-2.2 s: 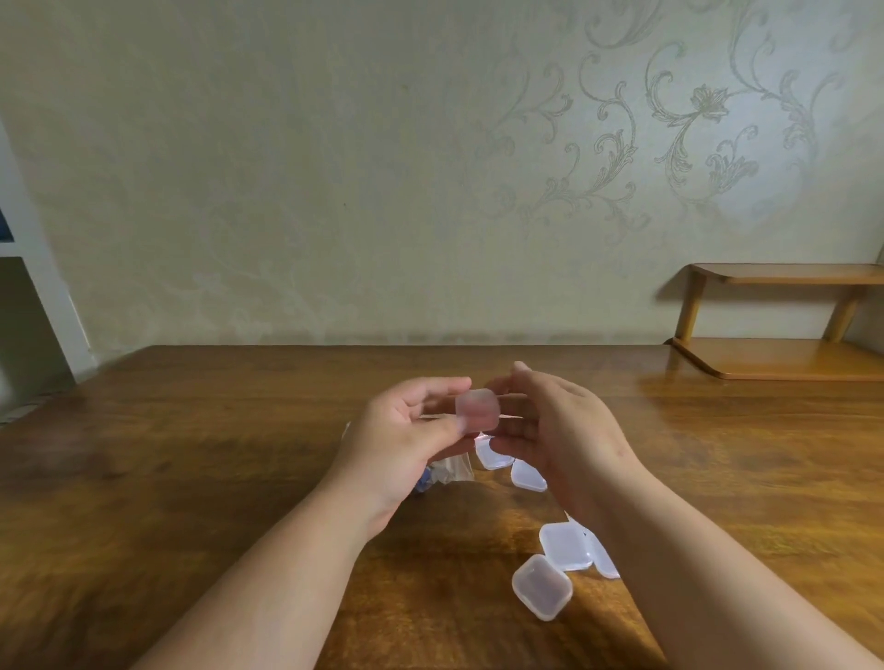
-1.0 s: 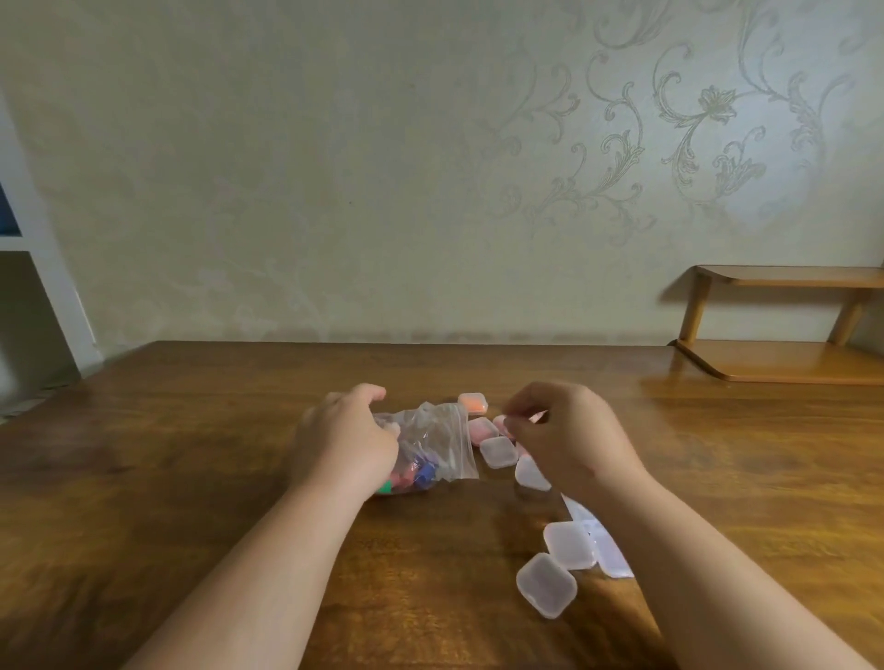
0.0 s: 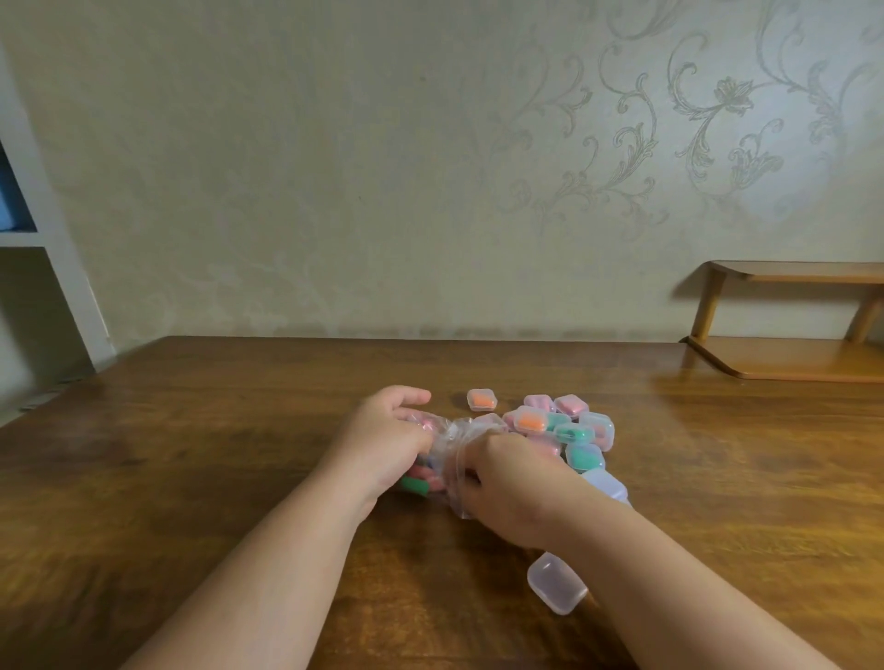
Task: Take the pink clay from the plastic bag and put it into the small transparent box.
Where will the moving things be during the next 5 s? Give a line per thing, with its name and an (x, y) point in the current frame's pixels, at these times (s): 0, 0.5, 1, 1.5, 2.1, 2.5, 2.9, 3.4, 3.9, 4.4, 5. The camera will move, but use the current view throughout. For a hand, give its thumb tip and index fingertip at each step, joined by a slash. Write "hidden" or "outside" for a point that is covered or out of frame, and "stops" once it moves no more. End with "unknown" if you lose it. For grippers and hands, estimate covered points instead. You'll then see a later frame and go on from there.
clear plastic bag of colored clay: (442, 463) (451, 440) (453, 434) (456, 432) (454, 432) (454, 430) (440, 429) (439, 429) (451, 464) stops
pink clay pieces: hidden hidden hidden hidden (452, 440) (457, 441) (478, 415) (493, 406) (478, 414) (485, 400) (485, 402)
left hand: (423, 445)/(430, 388) (426, 438)/(428, 375) (436, 452)/(439, 375) (443, 455)/(441, 374) (432, 449)/(437, 380) (434, 445)/(436, 382) (405, 434)/(398, 381) (406, 389)/(416, 350) (481, 420)/(491, 399) (486, 407)/(482, 400) (489, 410)/(477, 401)
right hand: (450, 472)/(459, 484) (440, 453)/(452, 440) (446, 454)/(444, 439) (448, 451)/(449, 446) (469, 453)/(458, 431) (468, 444)/(456, 431) (486, 416)/(476, 402) (486, 396)/(506, 390) (480, 416)/(490, 409) (501, 389)/(503, 386) (485, 401)/(495, 397)

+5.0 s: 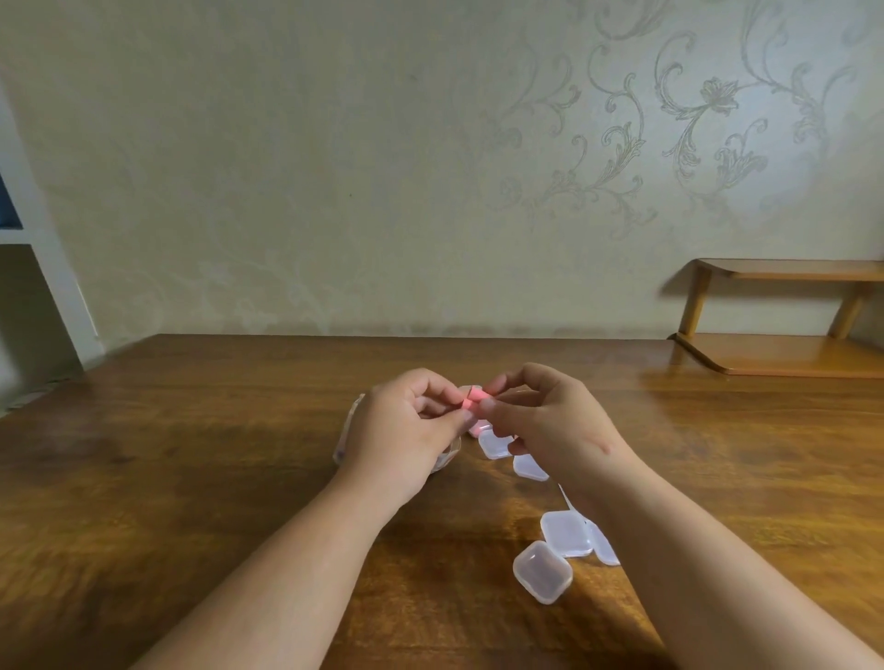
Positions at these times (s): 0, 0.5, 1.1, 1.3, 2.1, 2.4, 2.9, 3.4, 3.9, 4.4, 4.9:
pink clay pieces: (472, 398) (509, 389) (509, 386) (501, 390) hidden hidden (476, 431) (479, 426) (475, 429) (490, 431) hidden
small transparent hinged box: (543, 572) (540, 572) (479, 417) (449, 390) (461, 404) (463, 404) (452, 397) (458, 397) (459, 397) (471, 404) (464, 398)
left hand: (476, 406)/(465, 396) (553, 534)/(531, 517) (484, 420)/(496, 387) (448, 397)/(458, 370) (470, 399)/(462, 395) (461, 407)/(473, 378) (463, 419)/(451, 381) (458, 418)/(455, 388) (460, 420)/(453, 392) (482, 413)/(470, 382) (465, 401)/(493, 379)
right hand: (473, 396)/(482, 393) (506, 379)/(522, 382) (510, 385)/(520, 381) (505, 383)/(507, 379) (470, 404)/(479, 393) (478, 398)/(481, 396) (472, 393)/(465, 424) (477, 395)/(469, 413) (468, 403)/(463, 415) (488, 417)/(476, 430) (481, 419)/(470, 423)

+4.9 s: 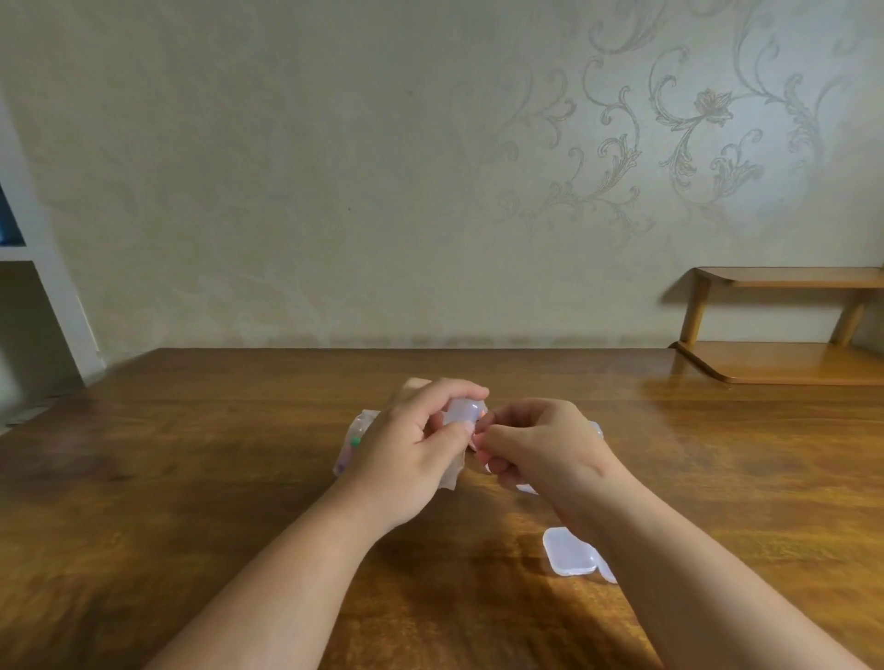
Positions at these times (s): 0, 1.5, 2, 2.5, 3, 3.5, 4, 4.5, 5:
pink clay pieces: hidden hidden hidden (481, 400) (469, 411) (478, 415) (491, 407) (483, 408) (475, 417)
left hand: (465, 416)/(493, 393) (485, 447)/(485, 392) (431, 402)/(469, 397) (466, 428)/(466, 395) (471, 426)/(463, 385) (476, 428)/(466, 362) (414, 387)/(444, 373) (430, 396)/(461, 358) (478, 417)/(471, 375)
right hand: (482, 434)/(470, 438) (481, 436)/(471, 454) (491, 424)/(480, 438) (482, 396)/(489, 394) (470, 404)/(474, 404) (487, 395)/(497, 380) (497, 385)/(509, 372) (489, 390)/(497, 390) (500, 372)/(478, 396)

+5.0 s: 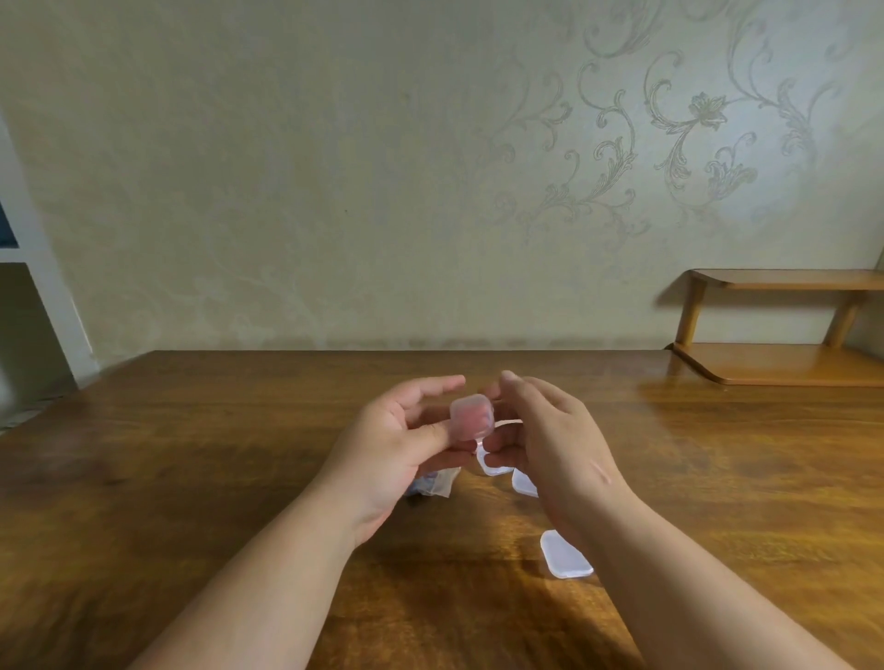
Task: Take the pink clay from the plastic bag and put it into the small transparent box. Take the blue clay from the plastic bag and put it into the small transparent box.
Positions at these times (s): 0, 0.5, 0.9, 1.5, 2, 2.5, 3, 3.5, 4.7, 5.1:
clear plastic bag of colored clay: (434, 482) (434, 482) (437, 441) (417, 477) (419, 468) (422, 469) (429, 448) (433, 445) (433, 443) (420, 435)
pink clay pieces: (472, 420) (548, 383) (544, 410) (544, 410) (544, 410) (544, 410) (544, 410) (544, 410) (544, 410) hidden
small transparent hinged box: (472, 417) (548, 381) (544, 408) (544, 408) (544, 408) (544, 408) (544, 408) (544, 408) (544, 408) hidden
blue clay pieces: hidden hidden hidden hidden hidden hidden (442, 457) (443, 452) (448, 452) (496, 417)
left hand: (475, 420)/(468, 378) (416, 398)/(432, 383) (464, 451)/(448, 391) (373, 415)/(381, 410) (403, 431)/(396, 450) (408, 451)/(408, 434) (417, 458)/(420, 420) (419, 462)/(421, 412) (422, 446)/(427, 409) (379, 418)/(376, 403)
right hand: (497, 375)/(475, 399) (544, 370)/(555, 369) (559, 361)/(572, 371) (496, 448)/(479, 470) (484, 480)/(434, 489) (443, 504)/(450, 463) (441, 463)/(442, 445) (435, 462)/(443, 437) (439, 466)/(446, 432) (486, 427)/(486, 410)

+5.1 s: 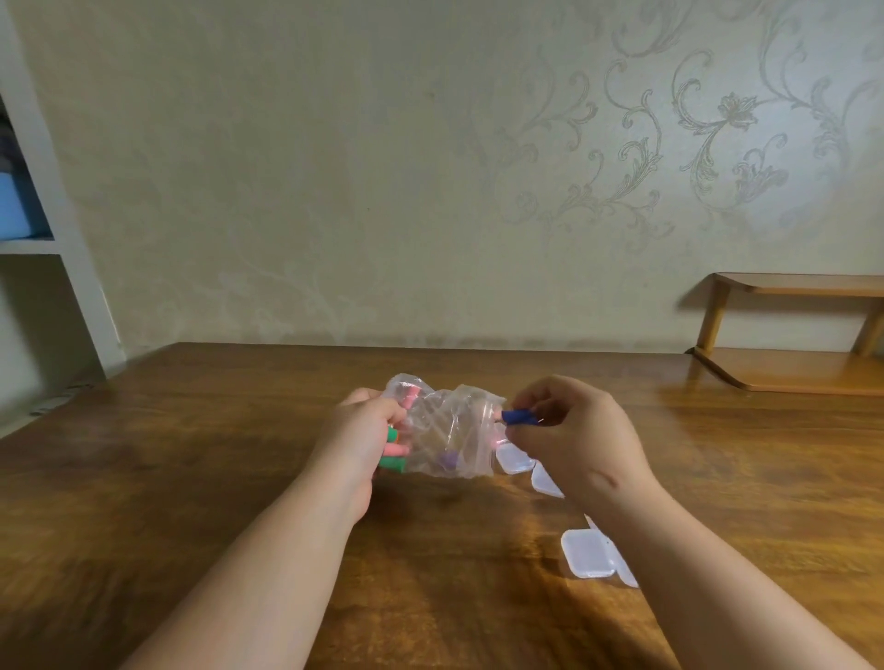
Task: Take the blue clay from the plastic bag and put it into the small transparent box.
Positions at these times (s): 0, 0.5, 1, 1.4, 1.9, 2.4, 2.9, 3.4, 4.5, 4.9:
clear plastic bag of colored clay: (442, 431) (451, 439) (462, 462) stops
blue clay pieces: (518, 416) (539, 404) (546, 405) (560, 387) (509, 429) (502, 437) (508, 434) (507, 415) (508, 416) (494, 432)
small transparent hinged box: (514, 457) (514, 457) (512, 459) (489, 405) (473, 395) (481, 401) (479, 401) (475, 403) stops
left hand: (401, 413)/(398, 398) (405, 396)/(399, 366) (515, 469)/(531, 448) (501, 420)/(496, 377) (476, 418)/(474, 383) (481, 425)/(478, 367) (482, 421)/(476, 371) (486, 407)/(481, 368) (484, 406)/(481, 368) (487, 429)/(488, 362)
right hand: (507, 425)/(509, 408) (541, 405)/(537, 392) (547, 402)/(547, 389) (566, 391)/(561, 378) (519, 407)/(497, 417) (506, 380)/(488, 419) (530, 367)/(495, 416) (483, 414)/(481, 404) (475, 416)/(485, 405) (495, 404)/(480, 415)

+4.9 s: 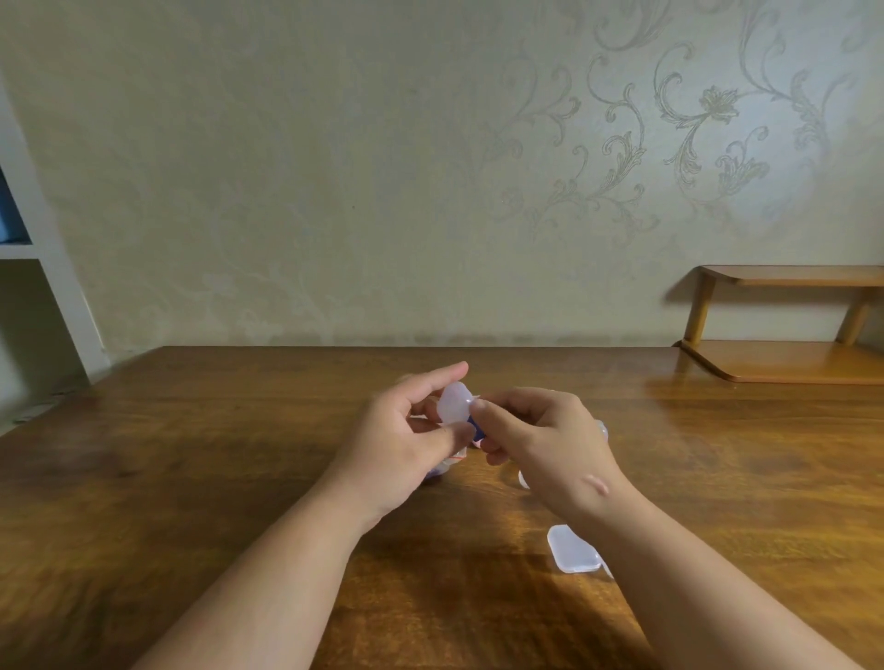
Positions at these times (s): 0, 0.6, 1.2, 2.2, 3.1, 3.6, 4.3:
blue clay pieces: (478, 430) (491, 457) (492, 391) (471, 406) (473, 418) (484, 407) (555, 372)
small transparent hinged box: (457, 405) (464, 426) (426, 406) (450, 408) (452, 414) (475, 406) (556, 371)
left hand: (472, 426)/(471, 359) (481, 438)/(493, 393) (435, 395)/(443, 378) (467, 414)/(449, 383) (465, 421)/(454, 388) (432, 397)/(471, 375) (426, 396)/(439, 372)
right hand: (479, 401)/(464, 413) (483, 431)/(476, 450) (508, 392)/(494, 380) (487, 402)/(474, 398) (481, 406)/(497, 385) (490, 404)/(505, 384) (552, 357)/(563, 358)

